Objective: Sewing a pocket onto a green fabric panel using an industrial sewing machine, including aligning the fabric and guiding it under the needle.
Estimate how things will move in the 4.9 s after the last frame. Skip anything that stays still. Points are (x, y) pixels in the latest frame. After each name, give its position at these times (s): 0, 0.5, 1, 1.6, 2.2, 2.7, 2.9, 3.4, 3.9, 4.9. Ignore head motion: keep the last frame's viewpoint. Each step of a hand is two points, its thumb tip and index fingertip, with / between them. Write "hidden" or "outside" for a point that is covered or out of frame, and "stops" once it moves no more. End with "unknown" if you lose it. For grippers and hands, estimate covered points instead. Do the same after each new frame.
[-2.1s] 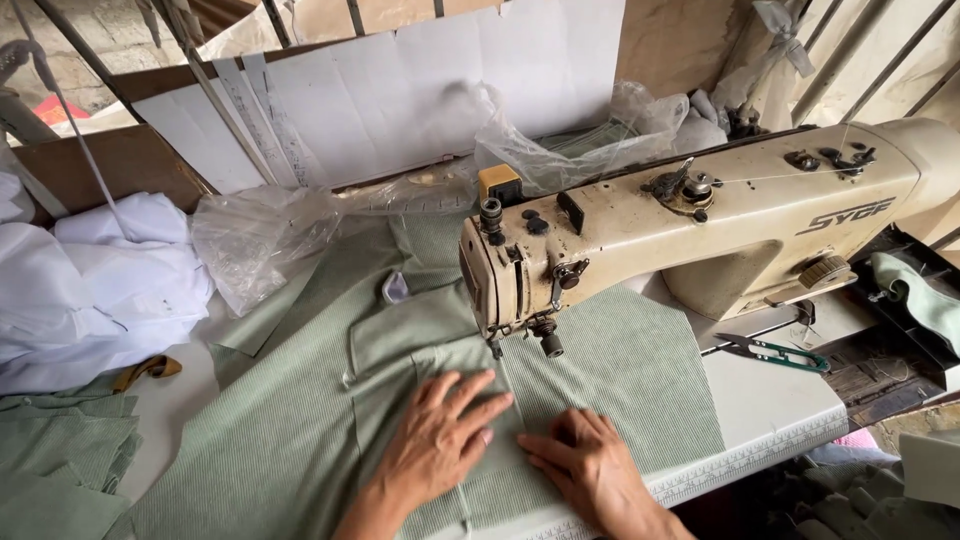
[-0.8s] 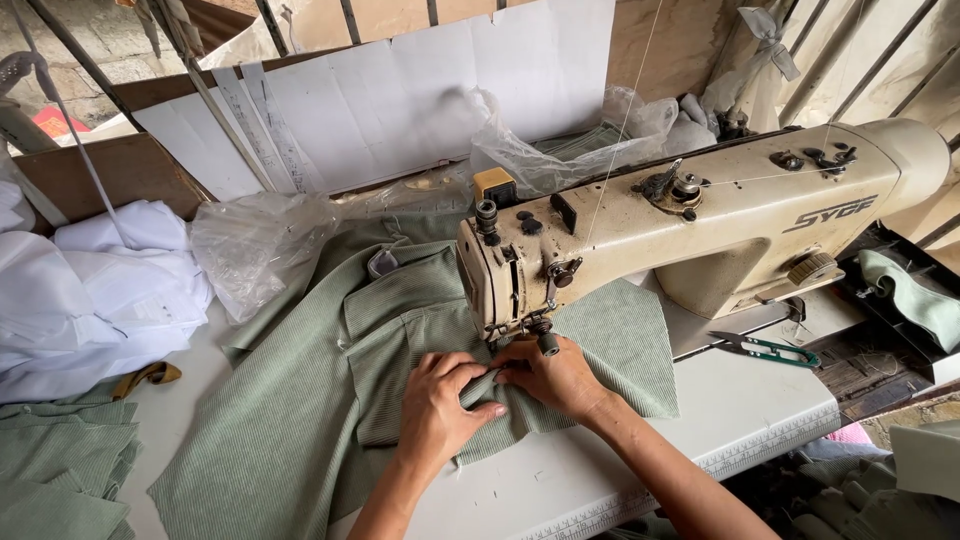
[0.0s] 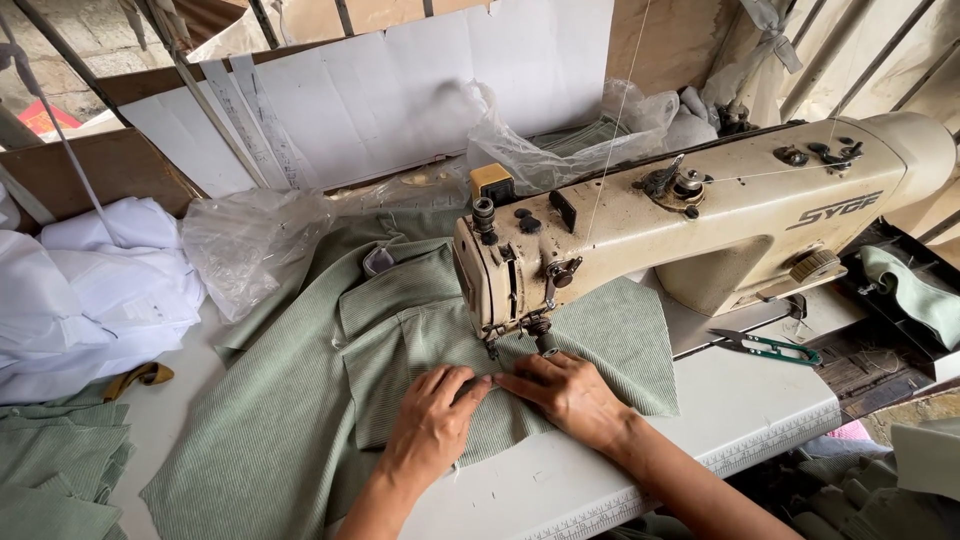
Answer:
green ribbed fabric panel with pocket: (387, 357) (388, 356) (389, 356) (393, 342) (390, 342) (389, 340) (373, 377) (380, 400) (374, 407) (379, 401)
left hand: (466, 403)/(487, 377) (481, 386)/(485, 367) (474, 403)/(492, 384) (465, 380)/(484, 356) (462, 378)/(483, 354) (374, 359)/(358, 331) (422, 463)/(369, 460) (396, 484)/(375, 430) (488, 416)/(476, 417) (487, 412)/(475, 413)
right hand: (526, 386)/(496, 374) (529, 388)/(500, 379) (524, 395)/(500, 380) (519, 361)/(503, 350) (520, 361)/(501, 348) (546, 343)/(546, 311) (549, 313)/(554, 323) (537, 458)/(541, 392) (518, 411)/(517, 400) (531, 426)/(518, 405)

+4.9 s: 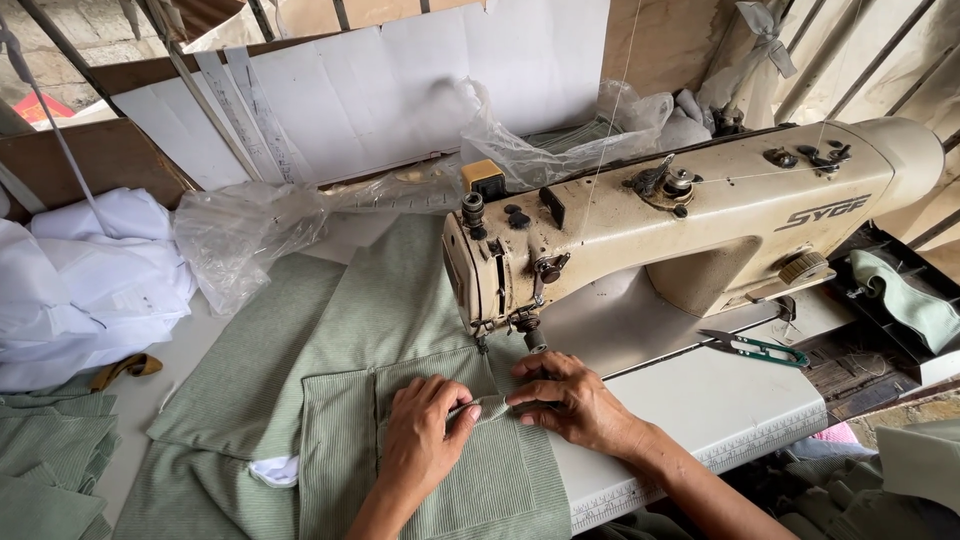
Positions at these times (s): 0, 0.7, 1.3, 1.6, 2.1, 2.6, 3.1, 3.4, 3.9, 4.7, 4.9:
left hand: (477, 409)/(465, 410) (413, 412)/(411, 370) (443, 443)/(455, 401) (494, 463)/(489, 406) (510, 457)/(495, 460) (545, 452)/(485, 397) (463, 411)/(471, 399) (466, 411)/(470, 397) (458, 404)/(450, 396) (488, 424)/(488, 421) (505, 457)/(484, 423)
right hand: (520, 423)/(507, 402) (532, 452)/(493, 409) (530, 451)/(496, 405) (542, 415)/(522, 395) (518, 418)/(499, 407) (497, 408)/(492, 396) (495, 373)/(479, 366) (478, 388)/(458, 388) (475, 380)/(459, 372) (513, 412)/(492, 396) (508, 425)/(489, 402)

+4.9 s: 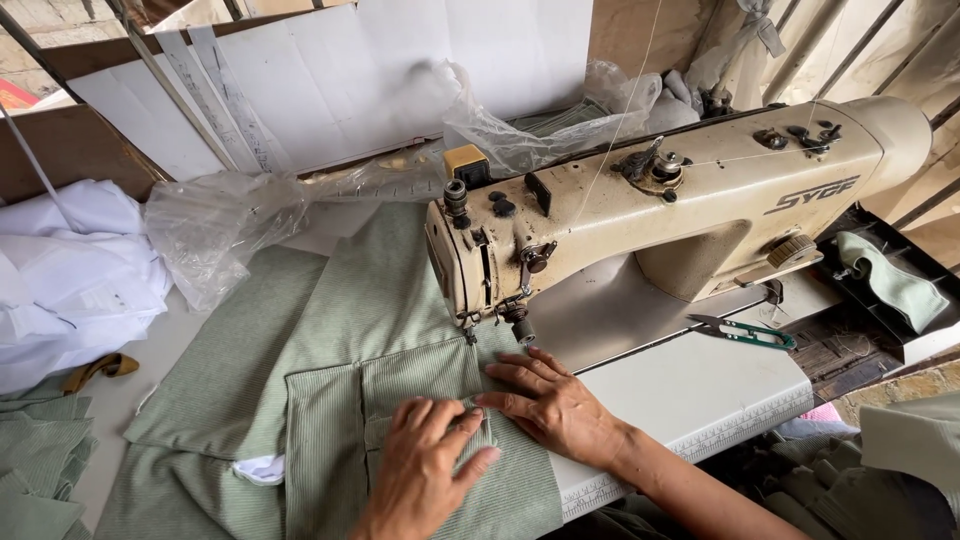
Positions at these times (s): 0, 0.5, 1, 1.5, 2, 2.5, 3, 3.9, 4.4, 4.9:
left hand: (495, 450)/(473, 415) (469, 421)/(487, 407) (443, 395)/(472, 374) (438, 404)/(467, 380) (437, 405)/(468, 377) (438, 388)/(463, 357) (431, 383)/(459, 350) (452, 388)/(447, 375) (453, 405)/(463, 384) (405, 379)/(410, 364)
right hand: (498, 417)/(477, 395) (520, 401)/(482, 380) (471, 418)/(491, 391) (467, 392)/(484, 404) (477, 380)/(476, 363) (485, 371)/(475, 344) (467, 378)/(480, 382) (476, 365)/(470, 354) (479, 395)/(465, 388) (513, 418)/(484, 407)

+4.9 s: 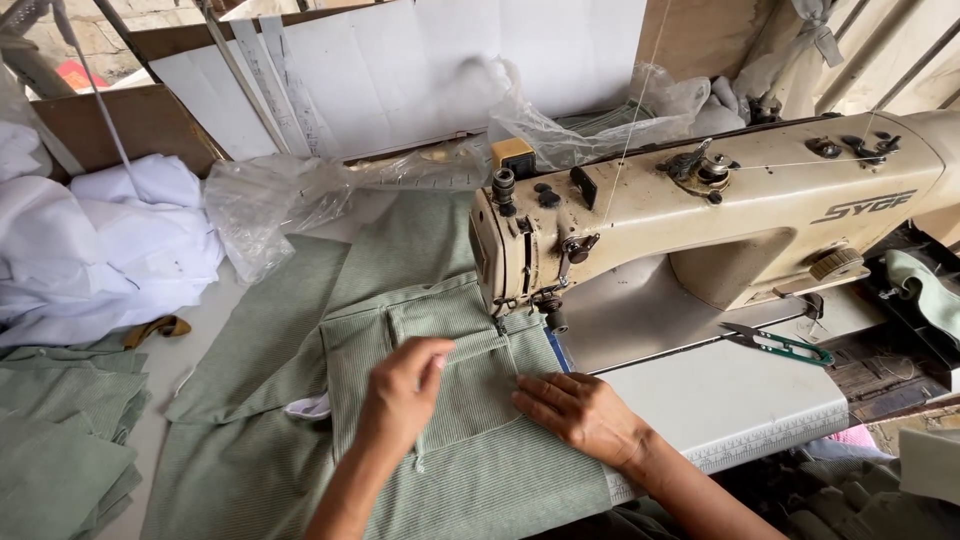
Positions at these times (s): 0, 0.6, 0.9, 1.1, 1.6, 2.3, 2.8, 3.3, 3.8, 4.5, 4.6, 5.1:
green ribbed fabric panel with pocket: (384, 354) (387, 351) (389, 346) (388, 339) (389, 341) (389, 339) (387, 338) (389, 323) (385, 325) (432, 413) (433, 413) (446, 400)
left hand: (441, 359)/(447, 344) (496, 380)/(501, 343) (489, 367)/(499, 337) (486, 354)/(495, 324) (518, 403)/(493, 360) (506, 376)/(494, 358) (483, 395)/(498, 365) (479, 369)/(495, 340) (474, 354)/(488, 323) (481, 442)/(460, 462) (459, 412)/(454, 390) (500, 430)/(485, 417)
right hand: (541, 407)/(514, 392) (537, 408)/(516, 392) (532, 390)/(514, 380) (533, 379)/(509, 367) (512, 381)/(506, 356) (514, 358)/(511, 352) (537, 383)/(518, 356) (537, 346)/(506, 331) (538, 339)/(519, 322) (572, 330)/(572, 287) (555, 388)/(560, 339) (549, 427)/(543, 409)

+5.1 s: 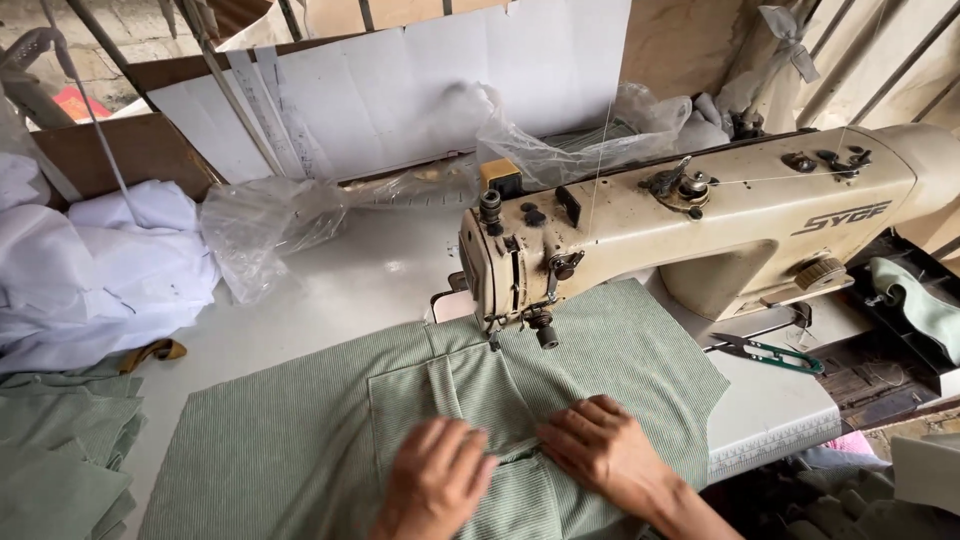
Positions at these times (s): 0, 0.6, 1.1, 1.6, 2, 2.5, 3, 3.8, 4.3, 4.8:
green ribbed fabric panel with pocket: (442, 420) (445, 408) (440, 400) (437, 398) (438, 399) (429, 386) (422, 381) stops
left hand: (497, 449)/(483, 436) (513, 433)/(515, 418) (498, 418)/(499, 417) (513, 415)/(512, 415) (516, 411)/(521, 419) (492, 416)/(508, 385) (480, 398)/(496, 364) (473, 382)/(486, 345) (473, 380)/(489, 350) (408, 343)/(407, 310)
right hand: (546, 444)/(540, 427) (519, 418)/(510, 408) (518, 412)/(504, 394) (525, 504)/(529, 454) (535, 503)/(533, 472) (516, 461)/(520, 436) (514, 435)/(511, 408) (515, 403)/(505, 381) (544, 338)/(524, 343) (576, 420)/(589, 361)

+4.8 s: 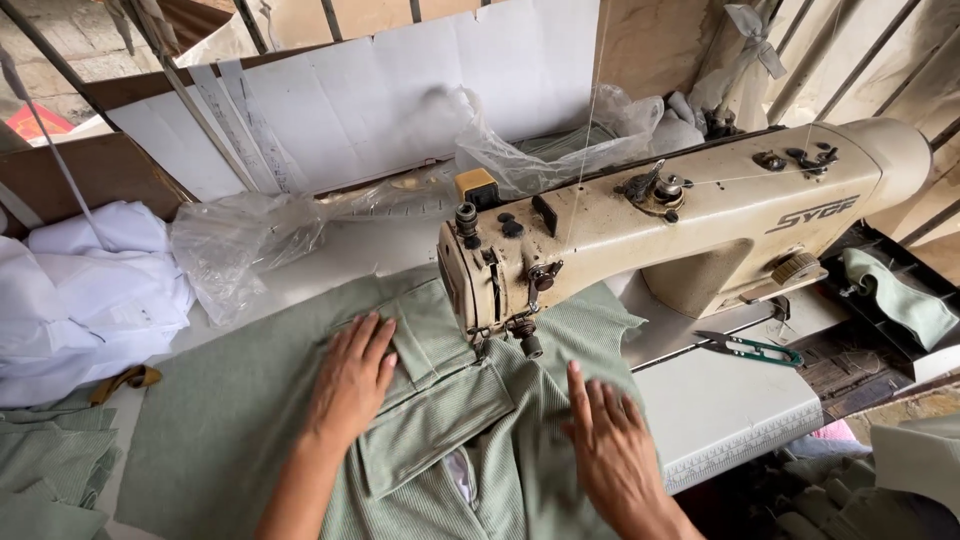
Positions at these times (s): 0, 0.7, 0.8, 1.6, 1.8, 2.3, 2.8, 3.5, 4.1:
green ribbed fabric panel with pocket: (405, 393) (503, 405) (509, 415) (503, 420) (498, 416) (499, 411) (514, 391) (512, 386) (517, 394)
left hand: (393, 356)/(390, 322) (485, 447)/(483, 398) (498, 474)/(488, 420) (494, 513)/(491, 507) (466, 498)/(462, 506) (475, 481)/(490, 442) (447, 446)/(491, 390) (443, 406)/(479, 370) (431, 406)/(480, 370)
right hand: (566, 424)/(576, 365) (575, 392)/(565, 351) (584, 399)/(570, 361) (537, 436)/(538, 410) (518, 459)/(512, 420) (504, 384)/(476, 364) (506, 354)/(501, 341) (511, 376)/(490, 345) (509, 357)/(494, 344)

